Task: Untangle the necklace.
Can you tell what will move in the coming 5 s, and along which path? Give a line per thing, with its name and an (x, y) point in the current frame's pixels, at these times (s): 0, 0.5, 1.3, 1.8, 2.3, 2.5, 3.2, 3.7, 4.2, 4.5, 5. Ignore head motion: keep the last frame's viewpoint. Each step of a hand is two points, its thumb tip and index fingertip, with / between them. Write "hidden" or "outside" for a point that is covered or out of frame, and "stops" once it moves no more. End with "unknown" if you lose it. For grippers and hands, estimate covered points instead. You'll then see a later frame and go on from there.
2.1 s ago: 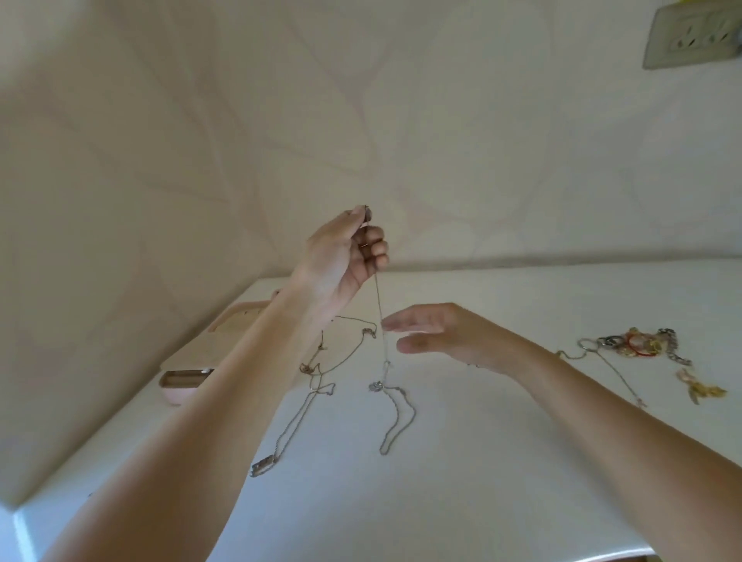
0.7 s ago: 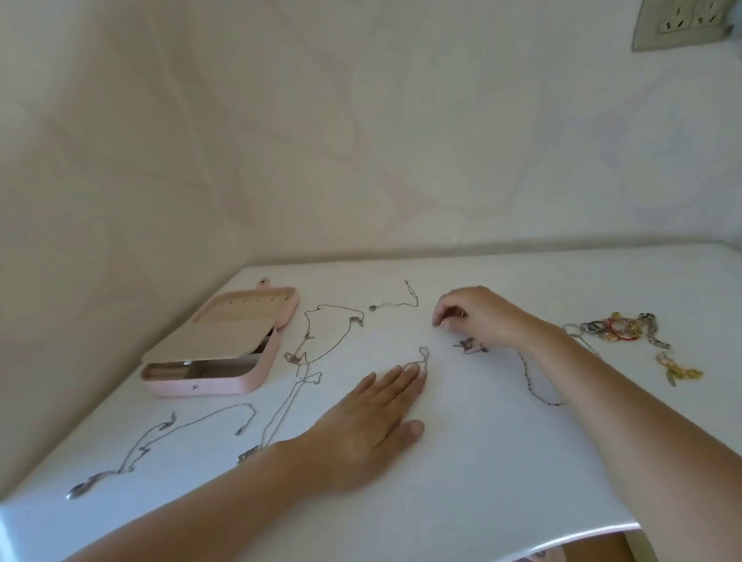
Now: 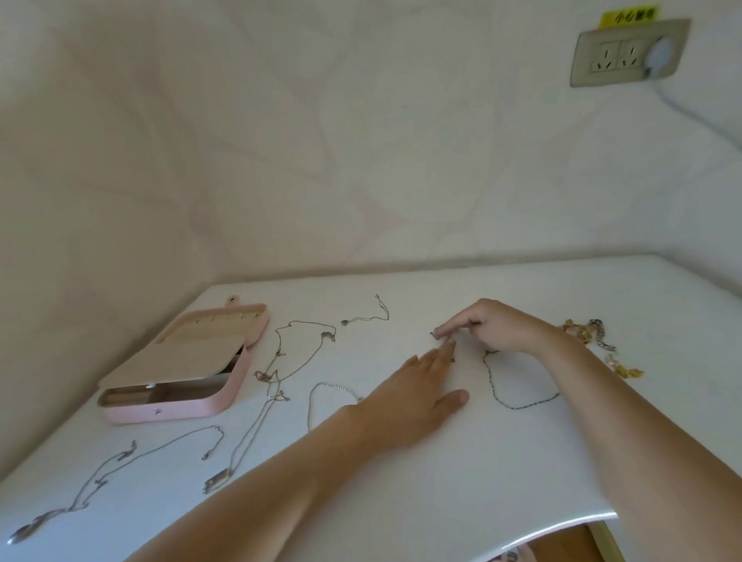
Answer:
rose gold necklace with small charms: (443, 343) (429, 349) (414, 364) (417, 341) (408, 345) stops
thin necklace with rectangular pendant: (246, 440) (246, 440) (246, 440) (246, 440) (246, 440) (246, 440) (253, 415) (194, 445) (166, 481) (142, 513) (138, 553)
thin necklace with small silver pendant: (296, 349) (296, 349) (296, 349) (296, 349) (296, 349) (296, 349) (296, 349) (300, 340) (325, 331) (325, 331) (305, 336)
left hand: (463, 387)/(452, 337) (451, 418)/(453, 367) (419, 443)/(404, 367) (419, 413)/(388, 378) (470, 388)/(496, 362) (473, 388)/(488, 361) (271, 404)/(276, 367) (238, 556)/(266, 460) outside/(236, 489) outside/(232, 517) outside/(212, 526)
right hand: (476, 328)/(435, 337) (478, 324)/(441, 318) (473, 368)/(435, 356) (496, 321)/(466, 312) (492, 441)/(458, 415) (499, 454)/(465, 425) (396, 380)/(377, 371) (329, 358)/(334, 338) (366, 336)/(375, 322) (365, 335)/(377, 322) (270, 437)/(243, 441)

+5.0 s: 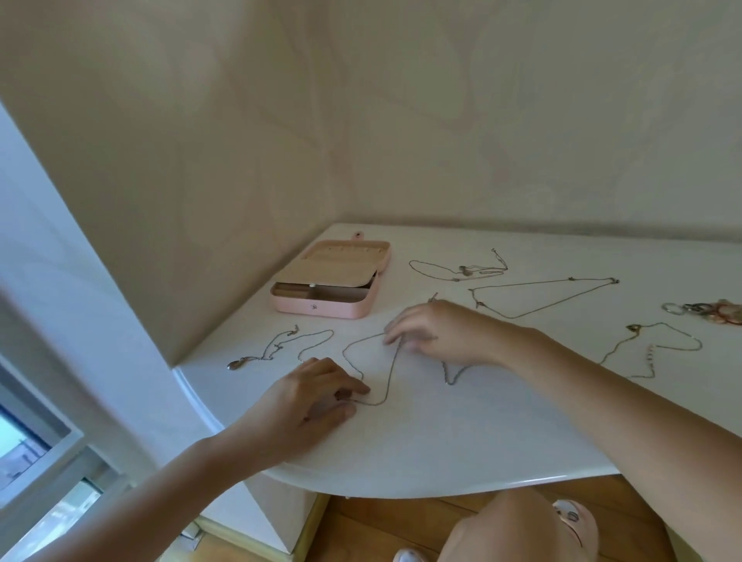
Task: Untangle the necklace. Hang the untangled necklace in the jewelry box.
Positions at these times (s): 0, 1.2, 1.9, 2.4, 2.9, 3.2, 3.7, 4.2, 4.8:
pink jewelry box: (332, 278) (332, 278) (340, 279) (391, 285) (401, 288) (402, 285) (420, 287) stops
thin necklace with rectangular pendant: (373, 365) (400, 231) (480, 197) (430, 178) (443, 181) (391, 167) (373, 160) (373, 179) (371, 212)
left hand: (358, 405)/(369, 390) (307, 264)/(308, 269) (324, 253)/(310, 249) (371, 263)/(349, 256) (377, 257)/(360, 268) (357, 248)/(358, 250) (374, 248)/(375, 250) stops
right hand: (407, 342)/(384, 341) (528, 186)/(516, 194) (441, 128)/(442, 143) (457, 95)/(446, 108) (418, 98)/(409, 107) (393, 88)/(383, 94) (358, 74)/(348, 83) (367, 105)/(360, 105) (373, 184)/(370, 182)

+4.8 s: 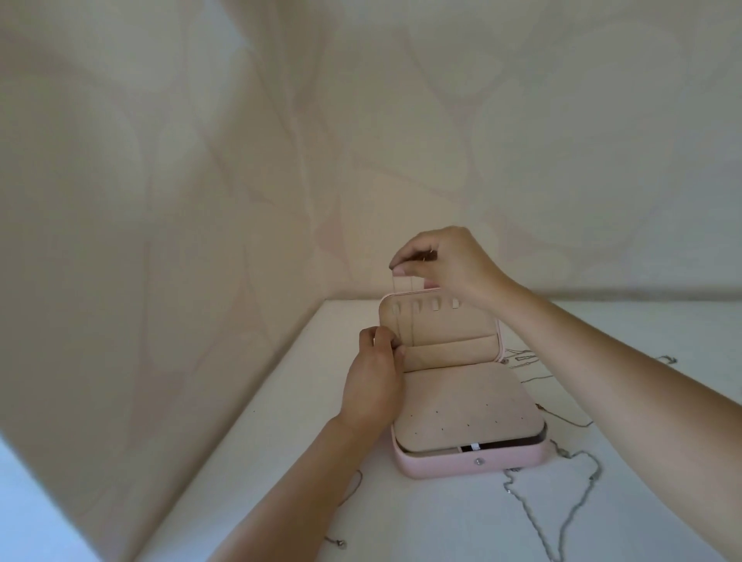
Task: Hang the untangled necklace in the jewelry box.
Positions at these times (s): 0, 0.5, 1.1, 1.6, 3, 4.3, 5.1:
pink jewelry box: (459, 389) (458, 394) (461, 392) (462, 391) (409, 372) (440, 384) (454, 391)
thick silver chain necklace: (555, 496) (555, 496) (555, 496) (555, 496) (561, 500) (409, 277) (380, 285)
thin necklace with rectangular pendant: (405, 311) (404, 332) (395, 320) (396, 331) (360, 354) stops
left hand: (395, 344)/(392, 346) (394, 346)/(391, 345) (395, 344)/(392, 346) (395, 344)/(391, 343) (353, 343)/(353, 347) (380, 343)/(380, 346) (391, 346)/(390, 348)
right hand: (396, 271)/(392, 269) (393, 301)/(393, 301) (387, 280)/(384, 283) (395, 306)/(389, 306) (514, 453)/(510, 437) (398, 223)/(380, 213) (387, 231)/(377, 219)

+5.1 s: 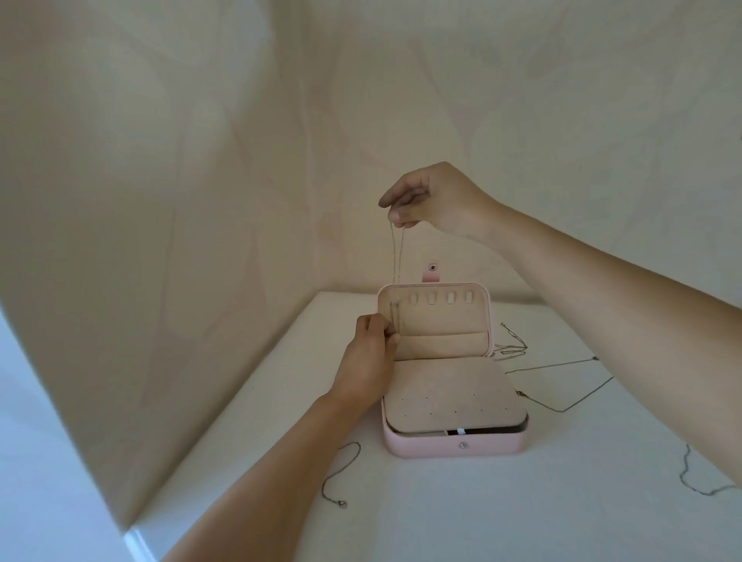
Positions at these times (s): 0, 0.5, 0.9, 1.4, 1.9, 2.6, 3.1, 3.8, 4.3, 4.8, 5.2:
pink jewelry box: (446, 375) (448, 375) (449, 376) (449, 373) (449, 378) (437, 375) (409, 370) (380, 357) (383, 361) (402, 357) (415, 363)
thick silver chain necklace: (397, 264) (393, 296) (391, 312) (387, 311) (393, 316) (386, 306) stops
rose gold necklace with small charms: (559, 384) (559, 384) (559, 384) (559, 384) (559, 384) (559, 384) (559, 384) (559, 384) (559, 384) (579, 387) (532, 339)
long necklace with oval pendant: (342, 466) (342, 466) (342, 466) (342, 466) (342, 466) (342, 466) (342, 466) (346, 476) (385, 475) stops
left hand: (390, 332)/(389, 334) (390, 332)/(387, 335) (390, 332)/(386, 332) (389, 329)/(385, 330) (394, 332)/(387, 333) (379, 329)/(376, 331) (361, 320)/(358, 326) (332, 326)/(328, 331) (339, 329)/(334, 332) (355, 323)/(350, 329) (367, 327)/(364, 331)
right hand: (396, 222)/(388, 210) (390, 266)/(386, 262) (389, 293)/(386, 290) (386, 287)/(384, 280) (391, 298)/(391, 289) (403, 307)/(401, 294) (382, 324)/(381, 311) (437, 536)/(392, 504) (497, 420)/(484, 402) (511, 380)/(518, 390) (475, 250)/(463, 255)

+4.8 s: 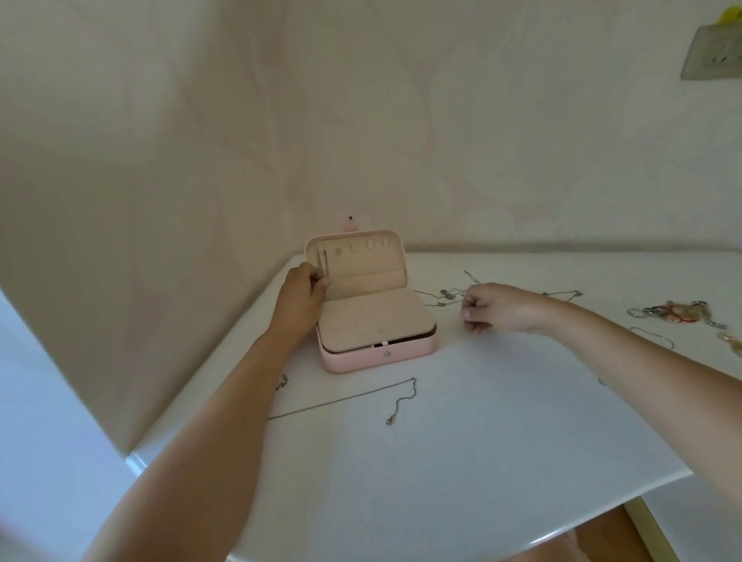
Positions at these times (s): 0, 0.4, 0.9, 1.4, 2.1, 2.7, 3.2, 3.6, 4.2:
pink jewelry box: (369, 304) (381, 308) (393, 311) (395, 309) (398, 309) (399, 310) (399, 310) (385, 310) (353, 307)
rose gold necklace with small charms: (510, 308) (456, 262) (356, 195) (352, 179) (356, 204) (350, 228) (342, 223) (355, 236) (355, 236)
left hand: (323, 276)/(320, 281) (334, 278)/(332, 282) (343, 277)/(343, 279) (345, 275)/(344, 278) (346, 275)/(347, 278) (348, 275)/(348, 278) (347, 275)/(346, 277) (336, 275)/(334, 279) (311, 278)/(310, 282)
right hand: (464, 315)/(470, 323) (423, 196)/(412, 201) (358, 121)/(347, 124) (351, 109)/(342, 110) (363, 158)/(360, 157) (361, 237)/(355, 240) (361, 232)/(359, 222) (373, 223)/(371, 211) (462, 329)/(444, 309)

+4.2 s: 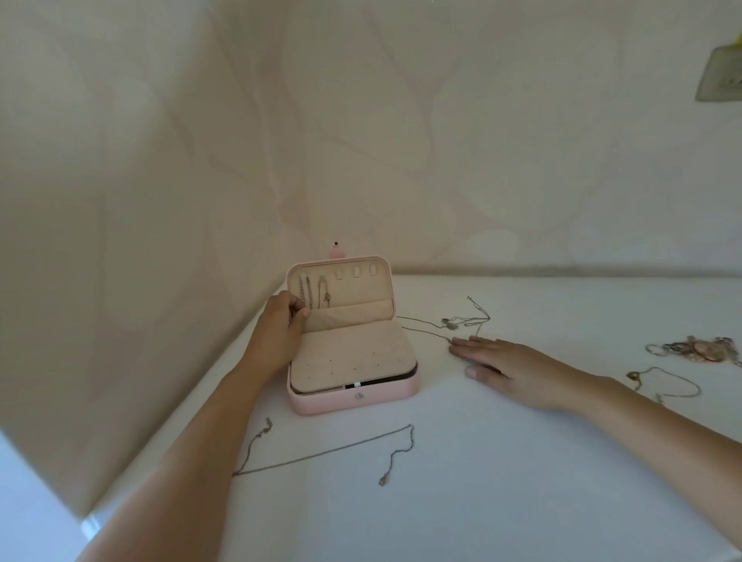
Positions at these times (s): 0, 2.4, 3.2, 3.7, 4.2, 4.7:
pink jewelry box: (348, 338) (385, 348) (399, 353) stops
thin necklace with small silver pendant: (441, 330) (454, 286) (368, 224) (384, 242) (376, 279) (369, 294)
left hand: (303, 306)/(302, 311) (338, 313)/(337, 316) (350, 312)/(348, 315) stops
right hand: (465, 366)/(446, 342) (420, 188)/(428, 187) (341, 107)/(346, 121) (370, 155)/(361, 168) (358, 240)/(358, 235) (363, 273)/(363, 276)

